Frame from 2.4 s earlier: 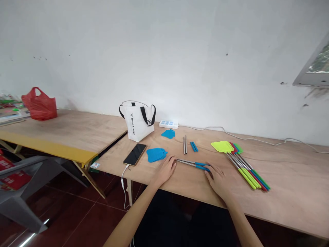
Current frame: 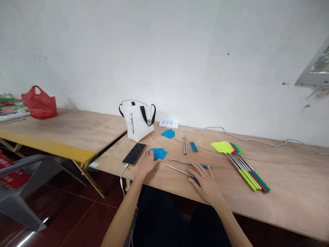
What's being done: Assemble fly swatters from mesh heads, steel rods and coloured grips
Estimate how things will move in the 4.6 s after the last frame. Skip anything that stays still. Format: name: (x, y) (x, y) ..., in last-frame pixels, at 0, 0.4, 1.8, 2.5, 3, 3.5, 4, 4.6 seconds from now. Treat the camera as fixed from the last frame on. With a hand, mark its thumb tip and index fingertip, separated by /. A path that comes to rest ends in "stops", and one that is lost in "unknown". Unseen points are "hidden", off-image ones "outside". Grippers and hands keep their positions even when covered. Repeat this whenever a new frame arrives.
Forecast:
steel rod with blue grip: (183, 172) (186, 183) (209, 174) (209, 177) (213, 181) (213, 183) (210, 184) (204, 178)
blue mesh swatter head: (158, 153) (158, 155) (174, 159) (173, 166) (179, 163) (173, 172) (172, 168) (168, 170)
left hand: (159, 160)/(155, 154) (160, 162)/(152, 148) (177, 173)/(175, 149) (177, 167)/(178, 159) (183, 166)/(183, 161) (182, 171)/(179, 163) (178, 162)/(177, 160) (160, 160)/(155, 152)
right hand: (190, 180)/(188, 173) (184, 183)/(180, 182) (201, 172)/(195, 164) (195, 175)/(192, 172) (199, 175)/(195, 176) (197, 178)/(194, 178) (193, 177)/(190, 175) (195, 175)/(190, 172)

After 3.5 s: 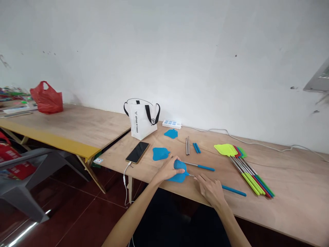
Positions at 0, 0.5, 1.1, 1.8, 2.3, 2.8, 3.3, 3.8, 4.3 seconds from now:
steel rod with blue grip: (217, 185) (215, 185) (208, 179) (206, 176) (198, 172) stops
steel rod with blue grip: (194, 165) (194, 165) (194, 165) (194, 165) (194, 165) (196, 160) (215, 174) (217, 178) (228, 185)
blue mesh swatter head: (178, 172) (179, 168) (176, 169) (170, 164) stops
blue mesh swatter head: (160, 154) (160, 154) (162, 155) (156, 160) (157, 145) (165, 147) (175, 151) (180, 155) (182, 157)
left hand: (185, 171)/(181, 163) (181, 162)/(180, 160) (163, 159)/(158, 151) (158, 165)/(153, 151) (158, 147)/(154, 146) (165, 144)/(163, 146) (174, 146)/(173, 147) (178, 150)/(179, 148) (181, 153)/(180, 151)
right hand: (200, 179)/(196, 179) (195, 177)/(193, 176) (197, 176)/(192, 173) (200, 175)/(196, 173) (192, 169)/(185, 161) (189, 158)/(185, 159) (204, 171)/(199, 163) (206, 174)/(200, 167) (207, 178)/(202, 174)

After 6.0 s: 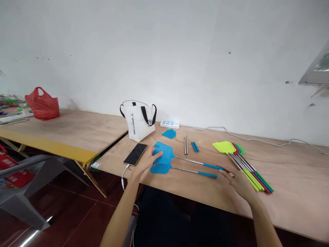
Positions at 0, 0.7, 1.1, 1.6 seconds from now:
right hand: (219, 170)/(217, 169) (215, 171)/(210, 169) (209, 177)/(208, 170) (212, 173)/(209, 169)

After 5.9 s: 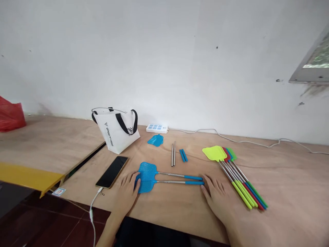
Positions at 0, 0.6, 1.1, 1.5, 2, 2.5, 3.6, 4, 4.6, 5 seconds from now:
steel rod with blue grip: (179, 183) (179, 183) (179, 183) (179, 183) (179, 183) (179, 183) (179, 183) (182, 186) (181, 191) (180, 199)
steel rod with blue grip: (180, 176) (180, 176) (180, 176) (180, 176) (180, 176) (180, 176) (180, 176) (183, 180) (185, 180) (188, 177)
blue mesh swatter head: (145, 184) (145, 184) (145, 184) (145, 184) (145, 184) (145, 184) (145, 184) (145, 187) (142, 193) (136, 195)
blue mesh swatter head: (148, 171) (148, 171) (148, 171) (148, 171) (148, 171) (148, 171) (148, 171) (150, 173) (150, 173) (154, 166)
left hand: (139, 180)/(141, 174) (140, 177)/(145, 171) (142, 177)/(146, 172) (141, 177)/(145, 173) (142, 177)/(145, 172) (142, 176)/(146, 172) (142, 175)/(144, 170) (143, 176)/(146, 171) (145, 176)/(146, 172) (142, 172)/(144, 167)
right hand: (204, 187)/(201, 176) (204, 187)/(202, 176) (205, 187)/(203, 177) (205, 187)/(202, 178) (205, 187)/(203, 177) (204, 187)/(204, 183) (200, 190)/(204, 190) (202, 189)/(200, 184) (201, 188)/(199, 186) (205, 186)/(202, 182)

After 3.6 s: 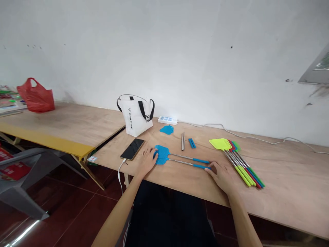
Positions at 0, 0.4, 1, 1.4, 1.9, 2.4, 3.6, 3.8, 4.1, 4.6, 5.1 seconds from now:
steel rod with blue grip: (191, 158) (191, 161) (192, 161) (196, 158) (197, 161) (200, 170) (199, 165) (198, 165) (197, 170) (190, 173) (190, 176)
blue mesh swatter head: (162, 152) (163, 152) (164, 152) (166, 147) (151, 153) (151, 157) (134, 156) (132, 154) (148, 162) stops
left hand: (156, 153)/(158, 151) (158, 154)/(159, 151) (160, 154)/(160, 152) (158, 150)/(159, 147) (172, 159)/(171, 159) (177, 163)/(171, 165) (165, 161)/(155, 163) (165, 160)/(156, 162) (180, 169)/(173, 170) (181, 173)/(171, 173) (181, 177)/(170, 176)
right hand: (206, 168)/(209, 170) (208, 168)/(206, 164) (206, 167)/(205, 167) (211, 164)/(208, 163) (215, 166)/(211, 162) (197, 171)/(197, 171) (221, 167)/(218, 168) (218, 169)/(215, 168) (199, 170)/(196, 171) (187, 173)/(185, 174) (183, 175)/(187, 179)

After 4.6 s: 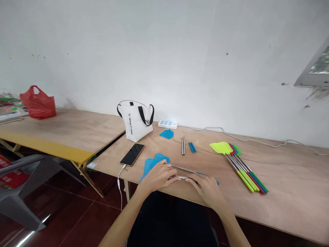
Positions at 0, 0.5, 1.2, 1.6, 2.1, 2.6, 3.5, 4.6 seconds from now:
steel rod with blue grip: (191, 179) (191, 182) (196, 174) (197, 176) (198, 176) (199, 177) (186, 184) (192, 182)
blue mesh swatter head: (149, 169) (149, 169) (138, 163) (137, 166) (138, 166) (148, 169) stops
left hand: (182, 179)/(172, 179) (183, 183)/(171, 182) (169, 171)/(160, 171) (172, 174)/(161, 173) (174, 175)/(162, 173) (185, 178)/(174, 177) (182, 183)/(170, 181) (185, 185)/(172, 182)
right hand: (188, 179)/(186, 180) (185, 181)/(189, 185) (213, 175)/(213, 180) (215, 179)/(218, 184) (215, 178)/(218, 184) (207, 178)/(211, 185) (181, 179)/(185, 190) (186, 180)/(189, 187)

